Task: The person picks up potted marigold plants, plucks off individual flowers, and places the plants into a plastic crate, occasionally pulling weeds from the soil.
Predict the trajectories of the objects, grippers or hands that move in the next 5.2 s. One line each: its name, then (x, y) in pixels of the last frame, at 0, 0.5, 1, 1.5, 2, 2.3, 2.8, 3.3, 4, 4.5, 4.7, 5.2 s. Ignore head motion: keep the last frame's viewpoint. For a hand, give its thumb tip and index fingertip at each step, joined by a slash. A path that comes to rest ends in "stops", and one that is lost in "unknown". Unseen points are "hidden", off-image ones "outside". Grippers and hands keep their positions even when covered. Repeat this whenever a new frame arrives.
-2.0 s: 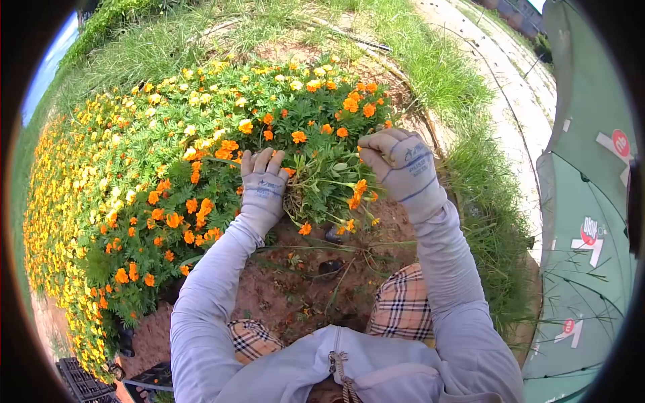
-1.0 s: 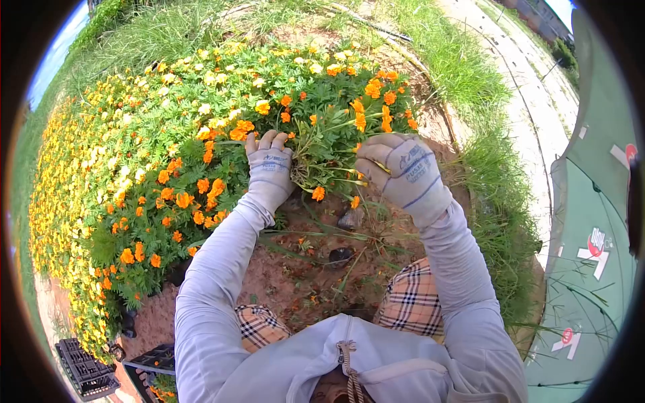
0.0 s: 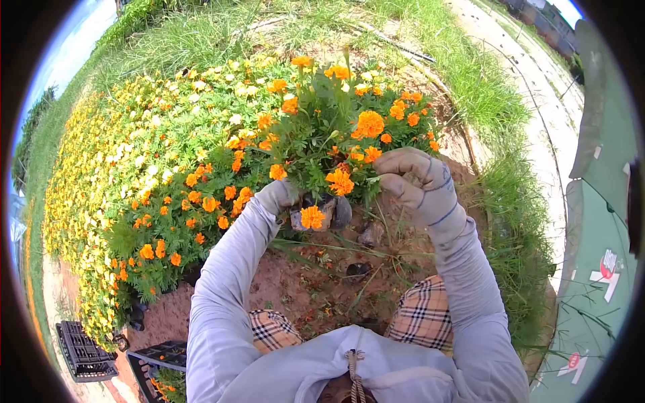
bunch of potted orange marigolds: (317, 146) (337, 159) (343, 155) (346, 151) (344, 156) (353, 153) (289, 157) (179, 204) outside outside (192, 397) (192, 397)
left hand: (326, 182)/(337, 181) (322, 196)/(335, 187) (328, 186)/(332, 176) (335, 185)/(337, 171) (327, 197)/(333, 189) (335, 202)/(341, 195) (298, 171)/(317, 165) (205, 246)/(197, 221) outside outside outside (181, 384)/(175, 391)
right hand: (380, 186)/(378, 177) (364, 179)/(372, 166) (357, 180)/(360, 168) (356, 167)/(362, 155) (348, 184)/(344, 169) (344, 194)/(340, 181) (351, 206)/(347, 204) (335, 208)/(328, 200) (320, 205)/(316, 200) (330, 201)/(326, 196) stops

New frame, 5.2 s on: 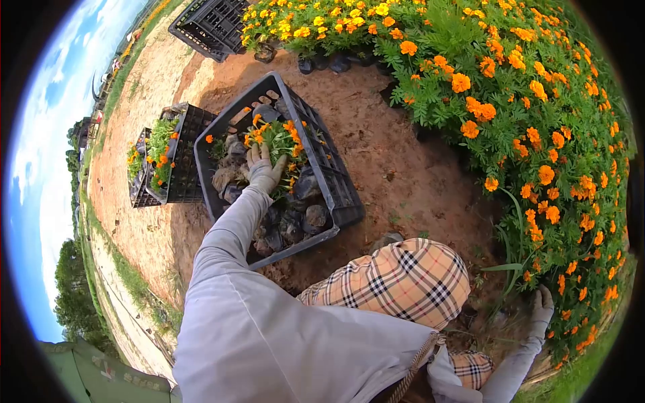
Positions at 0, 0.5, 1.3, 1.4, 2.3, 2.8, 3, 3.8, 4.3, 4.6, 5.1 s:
bunch of potted yellow-orange marigolds: hidden hidden (563, 337) (563, 337) (566, 316) (549, 363) (576, 325) (580, 309) (567, 328) (564, 307) (535, 386)
left hand: (279, 155)/(260, 147) (279, 145)/(272, 133) (481, 332)/(489, 318) (479, 328)/(484, 315) (482, 327)/(482, 319) (483, 332)/(484, 320) (480, 330)/(483, 320) (482, 327)/(482, 319) (482, 329)/(483, 320) (479, 330)/(482, 318) (506, 356)/(521, 342)
right hand: (538, 294)/(540, 286) (541, 337)/(543, 332) (540, 332)/(539, 334) (545, 327)/(543, 328) (554, 315)/(559, 312) (553, 341)/(548, 336) (562, 320)/(559, 321) (572, 304)/(568, 307) (554, 317)/(556, 312) (545, 302)/(546, 297) (525, 365)/(532, 359)

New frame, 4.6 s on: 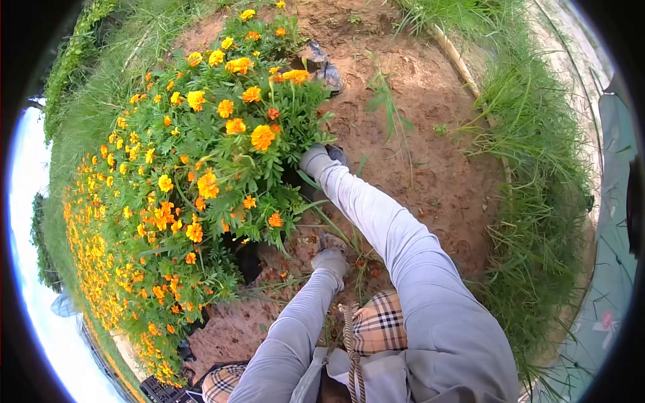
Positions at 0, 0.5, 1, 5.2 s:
bunch of potted yellow-orange marigolds: (287, 131) (367, 217) (242, 310) hidden
left hand: (345, 265)/(335, 258) (347, 255)/(329, 228) (294, 273)/(288, 256) unknown
right hand: (299, 163)/(299, 155) (350, 227)/(342, 208) (269, 304)/(258, 280) (282, 311)/(280, 298)

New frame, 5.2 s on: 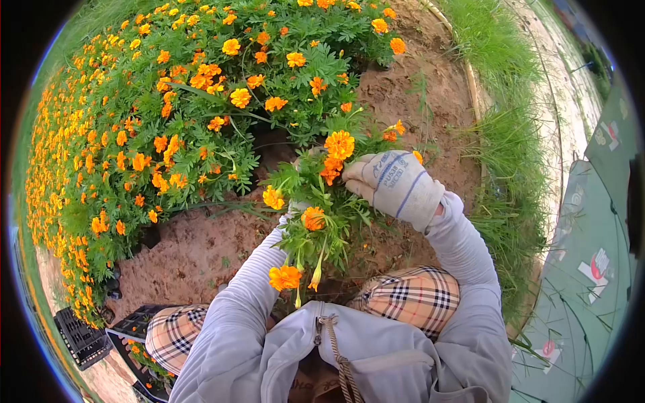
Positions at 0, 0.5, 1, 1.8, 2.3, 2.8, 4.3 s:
bunch of potted yellow-orange marigolds: hidden hidden (273, 137) (105, 402) (162, 378) (174, 384) hidden
right hand: (350, 187)/(347, 175) (348, 183)/(353, 168) (447, 96)/(434, 99) (238, 208)/(222, 192) (247, 227)/(235, 214) (262, 213)/(249, 199) (356, 126)/(357, 118)

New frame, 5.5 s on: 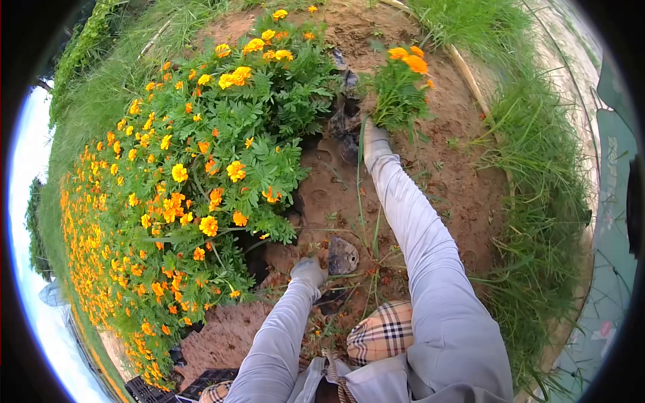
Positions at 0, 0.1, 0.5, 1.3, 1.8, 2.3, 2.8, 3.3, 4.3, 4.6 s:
bunch of potted yellow-orange marigolds: (388, 101) (408, 117) (369, 94) (274, 128) (376, 129) (248, 298) (221, 307) (141, 318) outside outside
left hand: (326, 270)/(315, 261) (325, 271)/(314, 262) (325, 273)/(315, 264) (325, 271)/(316, 263) (327, 272)/(315, 261) (317, 283)/(300, 251) (283, 303)/(287, 287) (200, 314)/(198, 299) outside outside
right hand: (365, 112)/(364, 119) (393, 107)/(384, 111) (352, 109)/(347, 108) (294, 143)/(292, 127) (357, 149)/(352, 137) (281, 292)/(272, 264) (232, 351)/(212, 346) (138, 391)/(128, 392) (140, 288)/(136, 281) (149, 273)/(146, 267)

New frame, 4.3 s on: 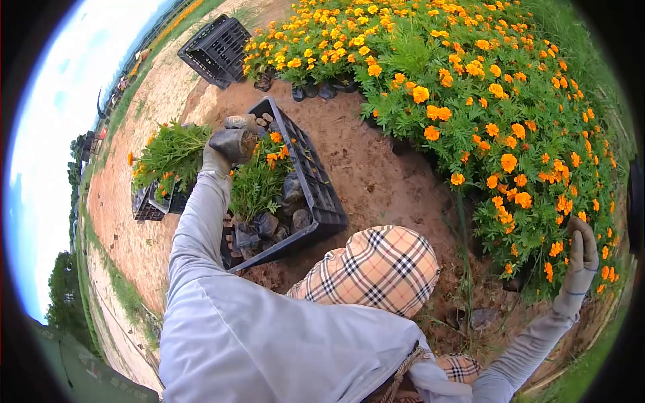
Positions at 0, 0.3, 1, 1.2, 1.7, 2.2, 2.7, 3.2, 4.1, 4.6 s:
bunch of potted yellow-orange marigolds: (197, 151) (258, 181) (263, 186) (266, 182) (260, 187) (333, 255) hidden hidden hidden hidden
left hand: (217, 131)/(227, 125) (258, 186)/(261, 186) (288, 206)/(274, 189) (290, 200)/(277, 186) (303, 210)/(287, 187) (431, 201)/(422, 188) (502, 313)/(503, 304) (504, 306)/(506, 296) (499, 300)/(499, 293) (501, 305)/(504, 296)
right hand: (578, 236)/(577, 221) (572, 231)/(571, 217) (567, 243)/(567, 230) (566, 244)/(566, 230) (576, 255)/(576, 241) (569, 340)/(567, 338) (558, 328)/(558, 326) (581, 295)/(586, 297) (575, 271)/(574, 272) (586, 281)/(584, 285)

